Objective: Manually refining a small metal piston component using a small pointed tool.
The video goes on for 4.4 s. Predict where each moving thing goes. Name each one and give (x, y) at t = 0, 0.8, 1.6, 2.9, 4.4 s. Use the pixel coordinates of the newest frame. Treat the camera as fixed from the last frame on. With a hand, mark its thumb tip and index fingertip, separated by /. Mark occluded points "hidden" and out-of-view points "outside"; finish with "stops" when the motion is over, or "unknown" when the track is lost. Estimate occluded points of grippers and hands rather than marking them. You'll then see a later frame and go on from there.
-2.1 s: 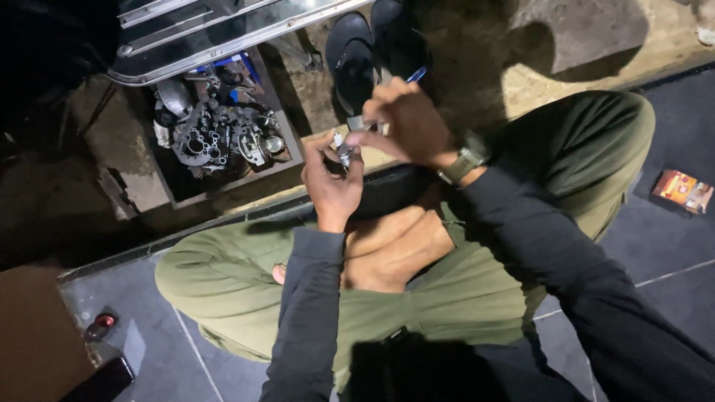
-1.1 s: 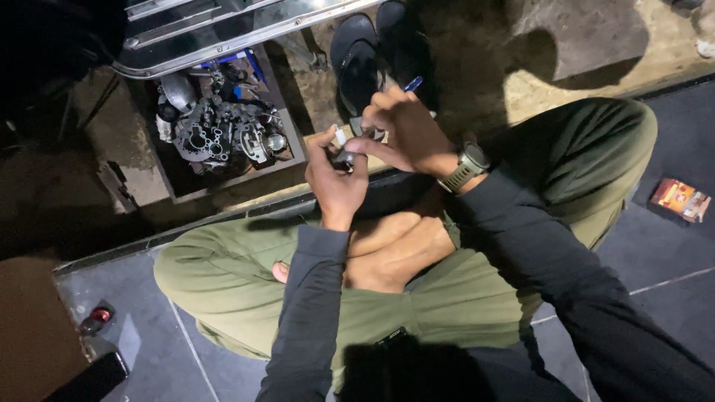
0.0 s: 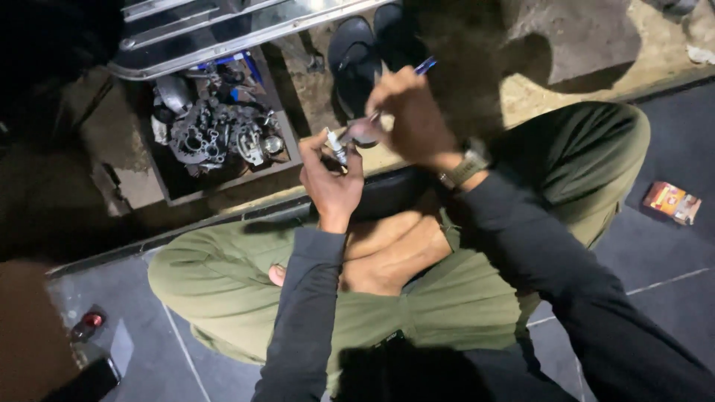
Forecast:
left hand: (347, 147)/(325, 134) (344, 146)/(320, 120) (351, 152)/(341, 132) (346, 148)/(342, 152) (354, 145)/(341, 156)

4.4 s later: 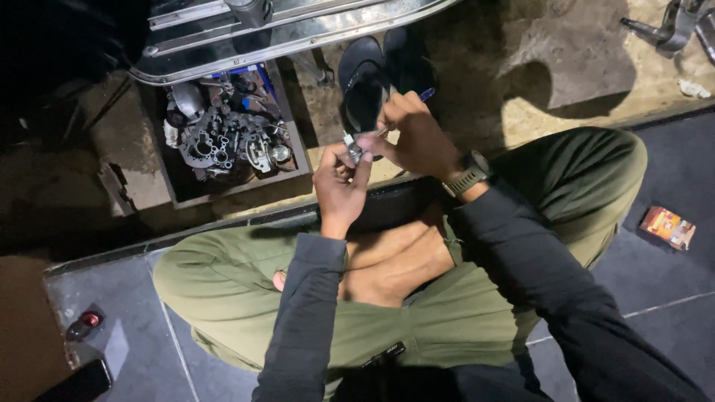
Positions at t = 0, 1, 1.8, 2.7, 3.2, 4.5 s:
left hand: (363, 153)/(349, 164) (364, 154)/(353, 144) stops

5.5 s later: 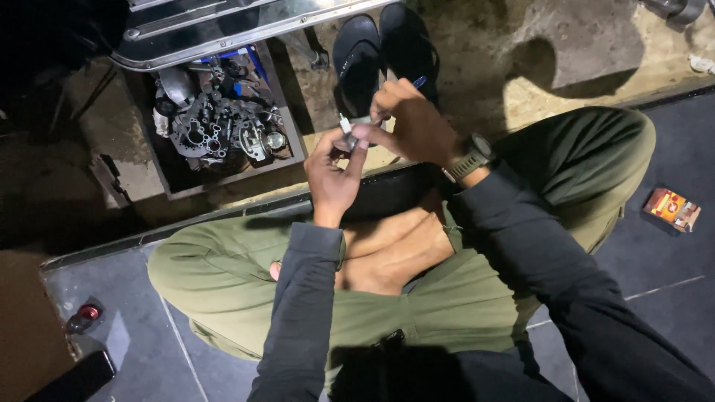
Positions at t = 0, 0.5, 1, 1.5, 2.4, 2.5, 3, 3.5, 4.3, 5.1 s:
spark plug with white insulator: (347, 133) (346, 131) (343, 131) (350, 131) (348, 131) (346, 132) (347, 135) (344, 172) (353, 191) (349, 191)
small brush with blue-tipped handle: (387, 109) (388, 109) (389, 108) (388, 108) (385, 111) (389, 104) (393, 110) (412, 139) (400, 164) (407, 181)
left hand: (364, 144)/(354, 132) (360, 145)/(352, 130) (357, 140)/(349, 130) (364, 145)/(355, 130) (361, 141)/(355, 129) (359, 141)/(349, 128) (361, 143)/(351, 133) (357, 181)/(343, 161) (363, 201)/(345, 182) (364, 205)/(345, 184)
right hand: (357, 135)/(379, 124) (358, 133)/(383, 124) (358, 122)/(384, 118) (357, 134)/(379, 123) (349, 141)/(374, 129) (357, 129)/(380, 123) (359, 133)/(385, 122) (385, 145)/(406, 144) (369, 187)/(387, 165) (374, 206)/(390, 190)

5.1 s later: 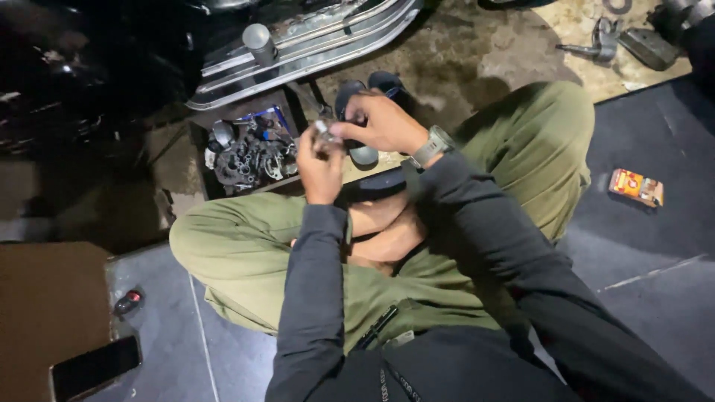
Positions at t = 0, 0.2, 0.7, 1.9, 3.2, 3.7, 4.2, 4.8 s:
spark plug with white insulator: (324, 132) (324, 128) (341, 110) (334, 131) (342, 106) (338, 94) (334, 92) (332, 101)
small brush with blue-tipped handle: (363, 112) (377, 89) (377, 92) (383, 94) (382, 72) (381, 53) (378, 56) (384, 58)
left hand: (337, 145)/(320, 126) (337, 139)/(322, 111) (355, 128)/(330, 97) (340, 141)/(324, 115) (343, 117)/(334, 89) (335, 101)/(327, 76) (333, 96)/(317, 75) (340, 107)/(330, 85)
right hand: (338, 131)/(352, 124) (348, 102)/(369, 99) (354, 107)/(365, 101) (353, 121)/(372, 97) (360, 103)/(373, 71) (362, 79)/(376, 55) (358, 81)/(372, 57) (364, 82)/(379, 60)

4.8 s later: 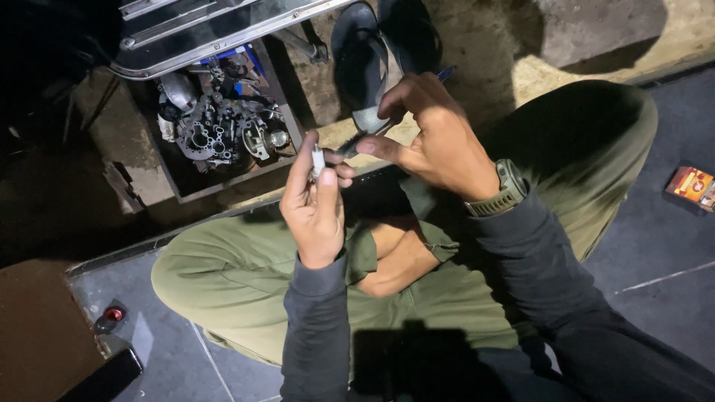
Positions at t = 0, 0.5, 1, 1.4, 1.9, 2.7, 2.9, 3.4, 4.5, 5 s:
spark plug with white insulator: (318, 164) (330, 162) (333, 166) (328, 172) (340, 174) (339, 174) (340, 173) (347, 182) (350, 174) (354, 172)
small brush with blue-tipped handle: (393, 114) (398, 117) (396, 113) (391, 118) (391, 123) (390, 126) (394, 118) (389, 133) (389, 122) (388, 126)
left hand: (331, 175)/(314, 136) (345, 172)/(332, 147) (347, 173)/(328, 158) (336, 179)/(325, 142) (349, 185)/(333, 149) (355, 184)/(334, 161) (355, 184)/(336, 160) (340, 182)/(338, 158) (343, 179)/(340, 154) (348, 178)/(342, 153)
right hand: (363, 150)/(385, 115) (366, 146)/(389, 120) (375, 123)/(387, 119) (375, 131)/(383, 121) (372, 134)/(383, 122) (367, 143)/(382, 120) (369, 135)/(385, 118) (367, 151)/(377, 131) (372, 146)/(383, 120) (365, 151)/(380, 129)

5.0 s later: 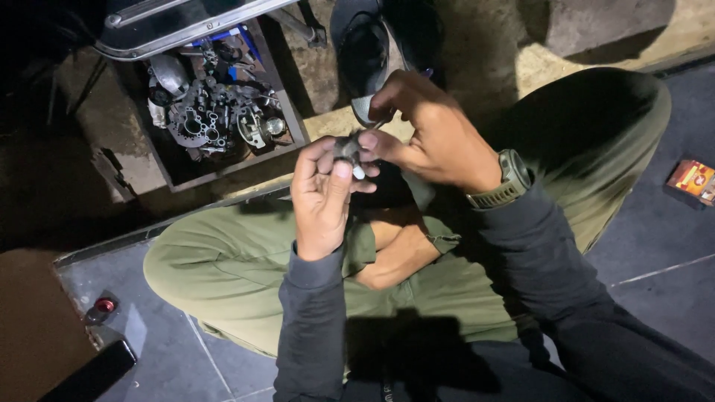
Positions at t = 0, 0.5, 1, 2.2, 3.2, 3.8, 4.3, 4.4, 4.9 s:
left hand: (345, 167)/(338, 140) (345, 168)/(340, 140) (343, 167)/(339, 142) (324, 163)/(338, 142) (346, 176)/(341, 145) (354, 178)/(348, 141) (347, 171)/(329, 127) (348, 171)/(329, 135) (351, 174)/(331, 146)

